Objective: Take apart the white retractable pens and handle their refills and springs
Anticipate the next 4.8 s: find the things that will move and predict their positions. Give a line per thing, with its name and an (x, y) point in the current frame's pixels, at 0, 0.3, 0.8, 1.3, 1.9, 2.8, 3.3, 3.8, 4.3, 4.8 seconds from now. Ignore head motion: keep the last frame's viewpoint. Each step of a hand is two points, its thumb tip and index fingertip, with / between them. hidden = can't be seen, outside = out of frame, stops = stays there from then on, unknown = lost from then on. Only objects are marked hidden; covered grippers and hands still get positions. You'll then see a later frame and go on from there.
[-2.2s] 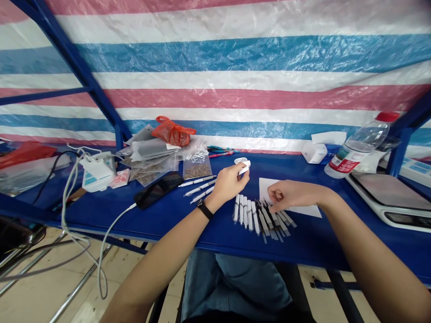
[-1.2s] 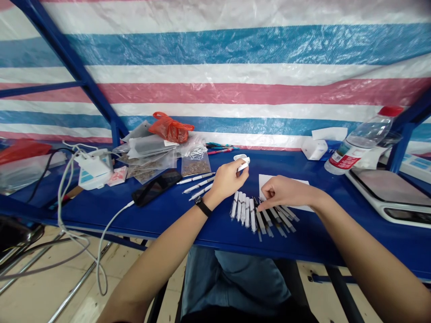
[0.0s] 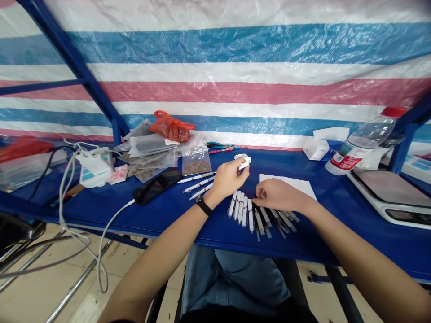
white pen barrel: (243, 165) (244, 165) (247, 170) (253, 175) (251, 174) (249, 172) (246, 173) stops
black ink refill: hidden hidden (271, 169) (274, 162) (271, 162) (261, 167) (265, 162) stops
left hand: (246, 168)/(247, 168) (246, 168)/(247, 168) (250, 173)/(252, 175) (258, 178)/(257, 181) (257, 175)/(255, 179) (258, 172)/(254, 178) (260, 166)/(252, 183) stops
right hand: (253, 202)/(262, 203) (251, 203)/(258, 204) (278, 156)/(280, 161) (292, 145)/(295, 154) (283, 151)/(286, 158) (260, 163)/(263, 164) (273, 152)/(272, 155) (271, 153)/(271, 157) stops

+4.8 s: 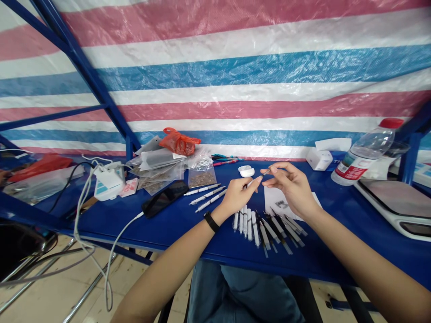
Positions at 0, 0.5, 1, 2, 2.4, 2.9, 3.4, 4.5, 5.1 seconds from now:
white pen barrel: (249, 185) hidden hidden hidden hidden hidden hidden hidden (257, 185)
translucent pen front section: hidden hidden hidden hidden hidden hidden hidden (287, 166) (275, 172)
left hand: (262, 177)/(256, 194) (263, 175)/(257, 195) (263, 175)/(257, 196) (260, 171)/(253, 194) (261, 171)/(253, 193) (259, 171)/(252, 193) (259, 172)/(253, 194) (264, 179)/(256, 198) (265, 183)/(266, 189)
right hand: (271, 168)/(271, 170) (267, 171)/(267, 173) (266, 172)/(263, 175) (276, 204)/(279, 204) (266, 198)/(273, 201) (270, 228)/(275, 222) (268, 231)/(272, 229) (285, 162)/(296, 167) (270, 172)/(279, 172)

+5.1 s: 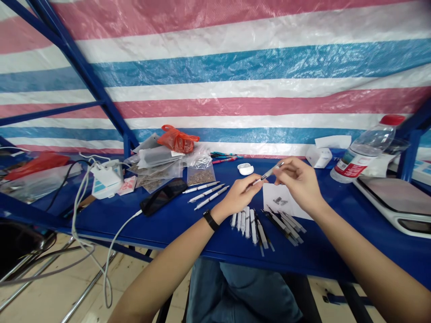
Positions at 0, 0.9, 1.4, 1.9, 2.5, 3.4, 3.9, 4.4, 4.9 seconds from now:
white pen barrel: (256, 182) (254, 184) (254, 184) (252, 181) (255, 184) (257, 181) (238, 174) (223, 208) (217, 209)
translucent pen front section: (273, 170) (273, 177) (272, 178) (269, 175) (272, 178) (268, 178) (246, 163) (234, 188) (231, 188)
left hand: (264, 180)/(265, 186) (262, 184)/(261, 187) (262, 184)/(261, 186) (261, 182)/(260, 184) (263, 184)/(262, 186) (261, 184)/(262, 182) (242, 172)/(239, 179) (234, 193)/(222, 191) (227, 199)/(219, 197)
right hand: (269, 169)/(278, 170) (262, 174)/(276, 185) (264, 170)/(272, 179) (261, 171)/(271, 180) (263, 170)/(281, 186) (263, 169)/(278, 186) (255, 185)/(265, 190) (255, 216)/(268, 217) (255, 228)/(265, 227)

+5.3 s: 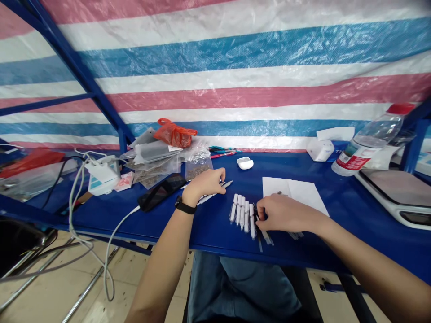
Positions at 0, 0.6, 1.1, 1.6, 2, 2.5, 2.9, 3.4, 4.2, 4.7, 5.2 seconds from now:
white pen barrel: (234, 208) (234, 208) (238, 197) (240, 189) (240, 174) (238, 174) (241, 175) (250, 181) (249, 178) (246, 176) (248, 179)
translucent pen front section: (265, 235) (265, 235) (273, 234) (270, 221) (291, 158) (274, 193) (283, 179) (296, 158) (302, 157) (289, 174) (279, 189)
black ink refill: hidden hidden hidden hidden hidden hidden hidden (268, 172) (270, 166) (260, 166) (262, 169)
left hand: (221, 192)/(223, 185) (234, 196)/(230, 198) (235, 201)/(231, 199) (238, 192)/(235, 192) (237, 178)/(235, 178) (237, 176)/(236, 176) (239, 178)/(237, 179) (248, 184)/(247, 184) stops
right hand: (261, 226)/(268, 226) (256, 225)/(272, 227) (265, 227)/(271, 229) (262, 214)/(267, 215) (282, 162)/(288, 163) (267, 204)/(277, 205) (267, 209)/(272, 208) (277, 157)/(284, 161) (283, 154)/(290, 160) (270, 179)/(278, 183) (275, 196)/(280, 197)

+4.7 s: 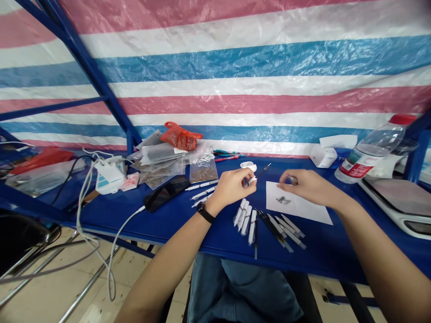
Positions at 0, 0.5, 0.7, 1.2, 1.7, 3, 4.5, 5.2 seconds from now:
translucent pen front section: (292, 179) (282, 193) (280, 189) (299, 165) (298, 166) (299, 166) (298, 166) (302, 170)
black ink refill: (263, 170) (265, 174) (266, 175) (269, 178) (268, 177) (270, 177) stops
left hand: (252, 182)/(250, 184) (253, 185)/(252, 186) (253, 187)/(253, 187) (254, 191)/(255, 190) (255, 188)/(255, 188) (256, 189)/(256, 190) stops
right hand: (273, 184)/(280, 188) (277, 201)/(283, 202) (274, 197)/(278, 198) (276, 169)/(282, 170) (274, 168)/(279, 170) (278, 164)/(281, 168) (277, 162)/(289, 173) (278, 165)/(281, 169)

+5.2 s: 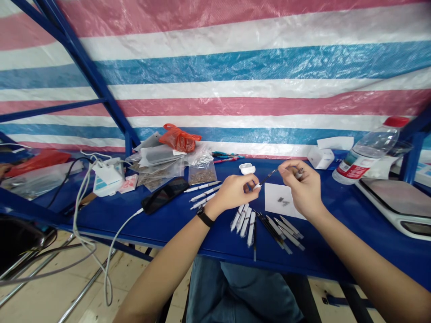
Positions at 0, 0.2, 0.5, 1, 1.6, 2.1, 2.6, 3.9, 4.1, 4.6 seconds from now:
translucent pen front section: (300, 171) (300, 169) (298, 170) (298, 170) (297, 170) (288, 173) (294, 170) (272, 177) (271, 182) (268, 177)
left hand: (258, 190)/(256, 189) (257, 189)/(256, 189) (258, 190)/(256, 189) (258, 190)/(256, 189) (258, 190)/(256, 189) (257, 189)/(256, 188) (256, 190)/(255, 189) (258, 182)/(260, 183) (261, 185)/(262, 185) (258, 181)/(262, 178)
right hand: (276, 167)/(280, 171) (280, 165)/(282, 169) (278, 165)/(280, 169) (278, 165)/(281, 169) (276, 166)/(280, 170) (268, 171)/(272, 174) (298, 153)/(286, 168) (265, 177)/(266, 169) (267, 170)/(265, 171) (268, 168)/(276, 184)

